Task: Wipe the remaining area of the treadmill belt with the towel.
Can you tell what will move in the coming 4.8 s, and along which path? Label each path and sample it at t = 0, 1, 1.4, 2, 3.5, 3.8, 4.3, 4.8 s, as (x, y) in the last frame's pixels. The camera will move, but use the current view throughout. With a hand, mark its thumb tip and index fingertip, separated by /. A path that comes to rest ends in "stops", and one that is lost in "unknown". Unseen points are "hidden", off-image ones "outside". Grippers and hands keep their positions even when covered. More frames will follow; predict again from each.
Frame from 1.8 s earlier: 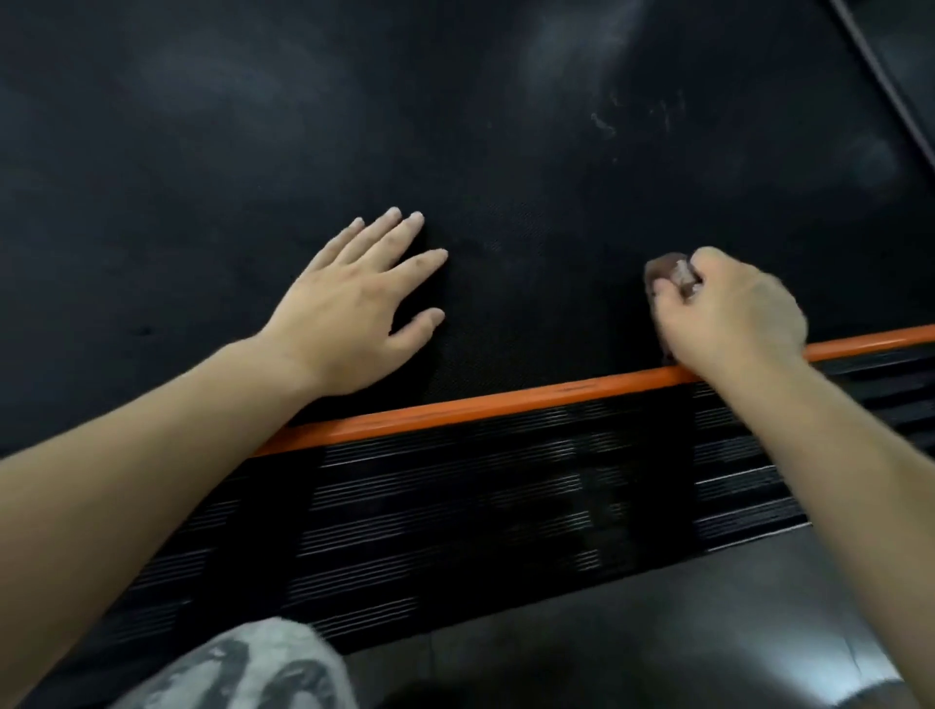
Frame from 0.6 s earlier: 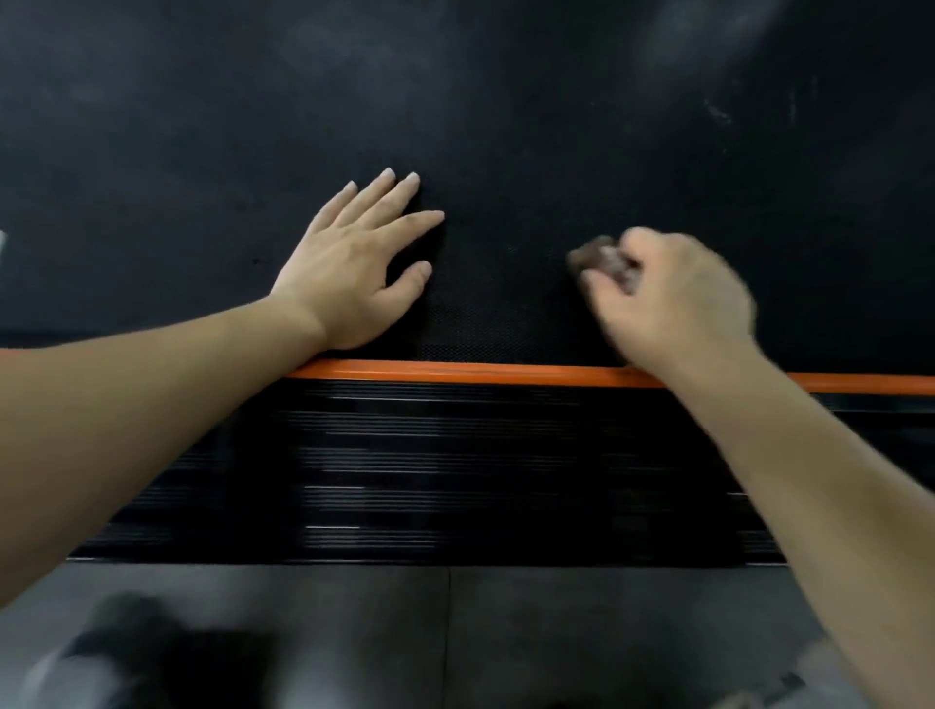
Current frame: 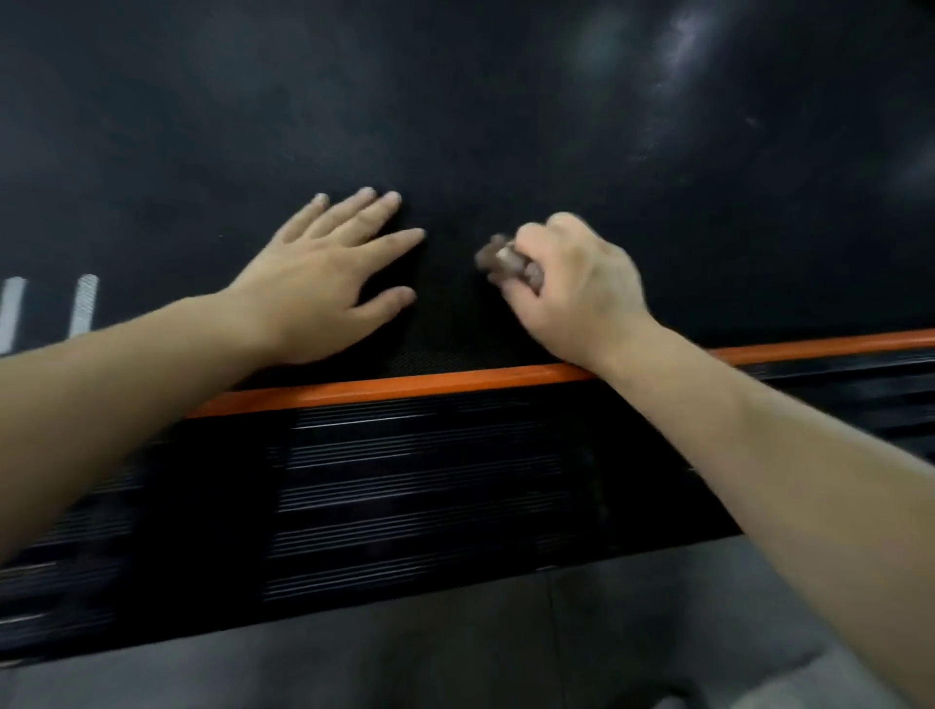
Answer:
brown towel with white trim: (505, 262) (483, 277) (431, 272) (272, 249) (307, 194) (160, 205) (108, 295) (280, 280)
left hand: (409, 281)/(417, 220) (353, 287)/(349, 219) (228, 296)/(246, 225) (161, 286)/(173, 220) outside/(38, 202) (6, 271)/(27, 202) (8, 272)/(34, 206) outside/(29, 200)
right hand: (499, 265)/(527, 270) (471, 289)/(498, 290) (415, 281)/(454, 287) (257, 260)/(299, 274) (285, 176)/(325, 189) (149, 218)/(189, 224) (86, 313)/(140, 307) (266, 269)/(301, 290)

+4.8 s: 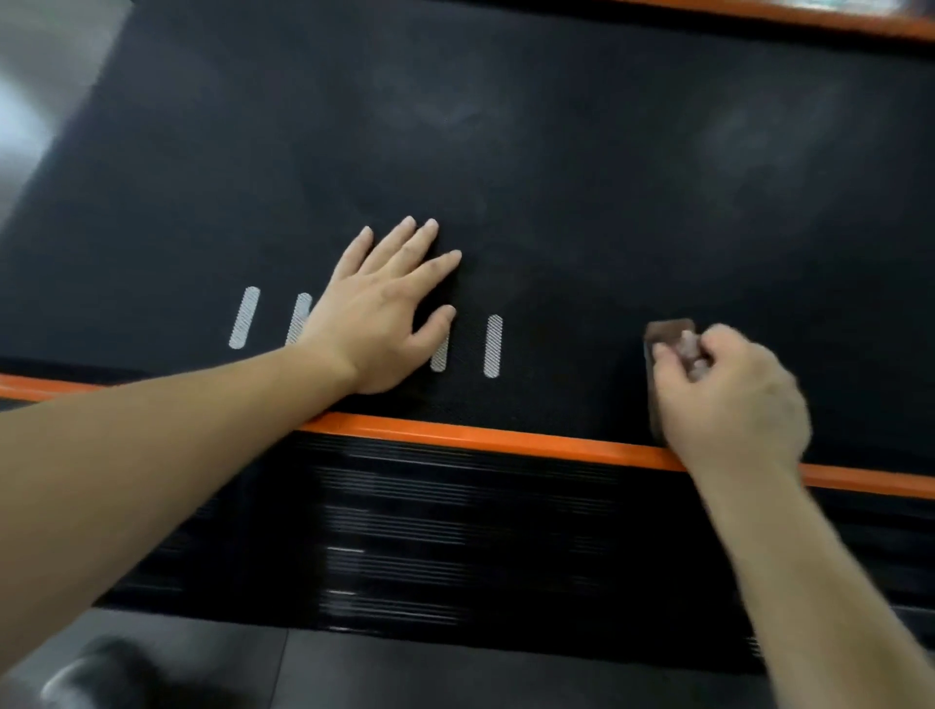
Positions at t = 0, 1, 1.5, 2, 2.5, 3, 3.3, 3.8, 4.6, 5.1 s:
brown towel with white trim: (673, 352) (477, 253) (469, 328) (423, 275) (260, 273) (339, 267) (383, 310) (188, 283) (124, 251) (86, 266)
left hand: (448, 304)/(453, 248) (317, 309)/(346, 257) (238, 307)/(301, 265) (214, 301)/(265, 261) (155, 299)/(200, 244) (162, 296)/(198, 234) (160, 296)/(196, 234) (135, 291)/(190, 234) (51, 244)/(108, 212) (20, 241)/(52, 190)
right hand: (663, 341)/(692, 365) (465, 257)/(488, 276) (462, 335)/(480, 349) (409, 271)/(437, 288) (242, 287)/(283, 294) (318, 275)/(351, 286) (369, 310)/(394, 326) (184, 291)/(193, 300) (104, 260)/(141, 262) (83, 273)/(94, 281)

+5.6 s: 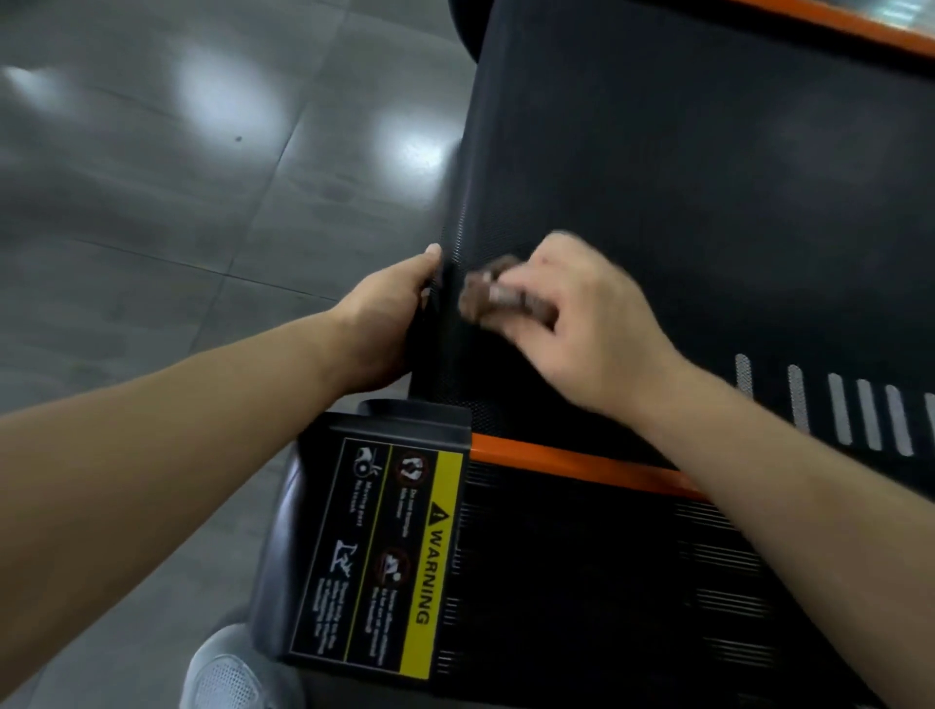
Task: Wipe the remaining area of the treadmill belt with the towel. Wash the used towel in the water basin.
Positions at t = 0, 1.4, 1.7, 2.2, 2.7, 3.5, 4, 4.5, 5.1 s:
brown towel with white trim: (498, 297) (494, 364) (611, 391) (604, 617) hidden hidden hidden hidden hidden
left hand: (442, 255)/(482, 285) (436, 275)/(445, 291) (438, 318)/(441, 330) (390, 371)/(395, 378) unknown
right hand: (487, 313)/(504, 303) (510, 374)/(492, 366) (613, 402)/(613, 405) (623, 576)/(581, 601) unknown

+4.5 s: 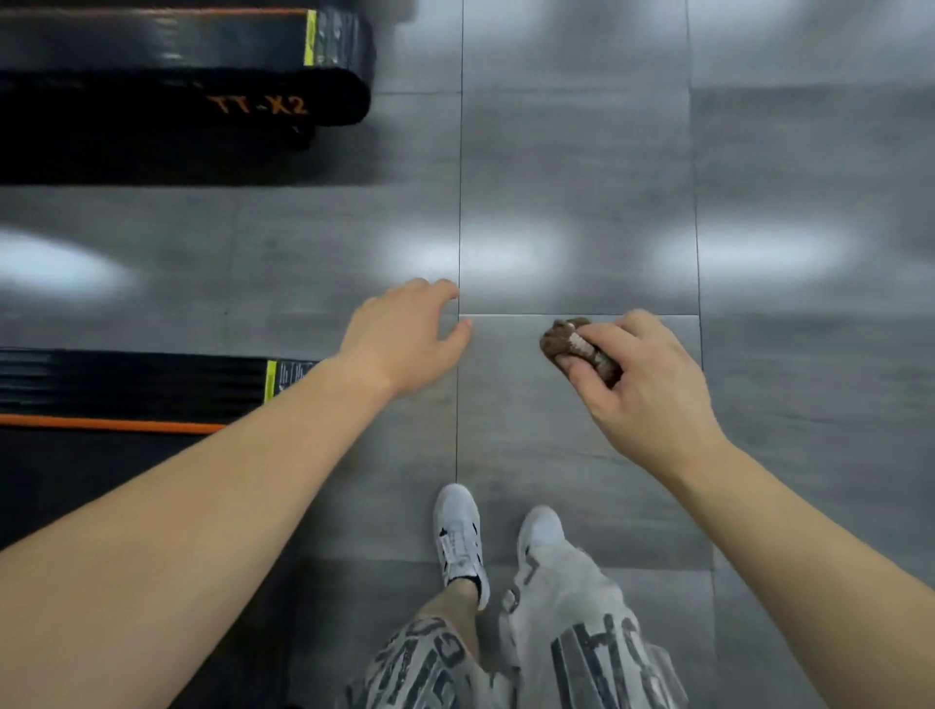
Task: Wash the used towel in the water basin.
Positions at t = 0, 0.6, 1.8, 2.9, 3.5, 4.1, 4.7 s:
brown towel with white trim: (576, 346) outside outside outside outside outside outside
left hand: (466, 319)/(453, 294) outside outside outside outside outside outside
right hand: (568, 357)/(572, 343) outside outside outside outside outside outside

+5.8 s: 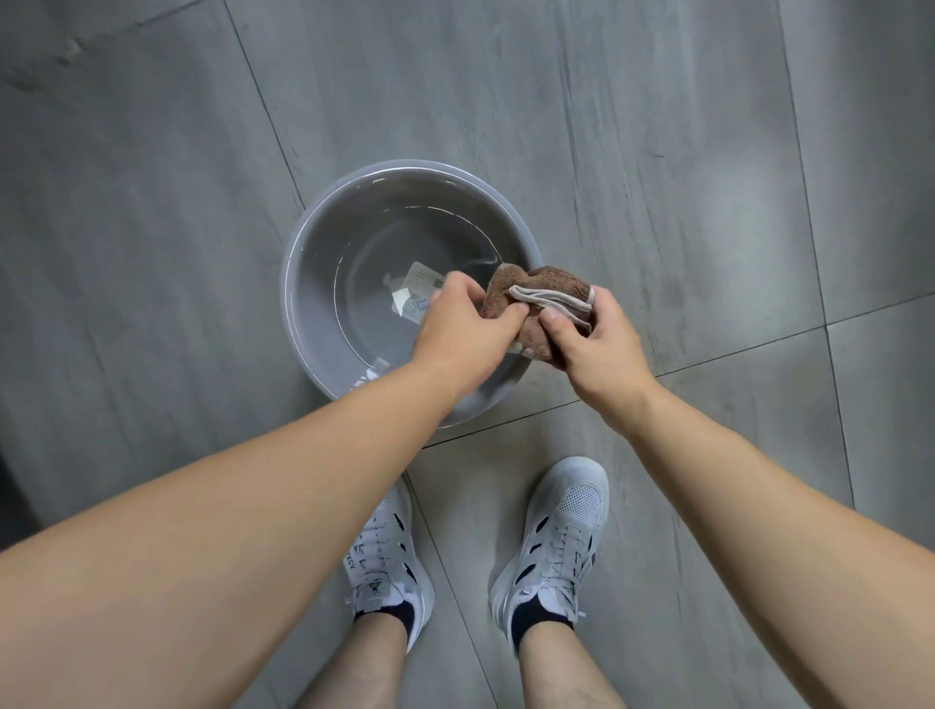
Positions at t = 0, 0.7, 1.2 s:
left hand: (521, 304)/(488, 305) (538, 335)/(523, 281) (513, 317)/(495, 285)
right hand: (538, 313)/(553, 295) (564, 321)/(552, 304) (576, 318)/(578, 312)

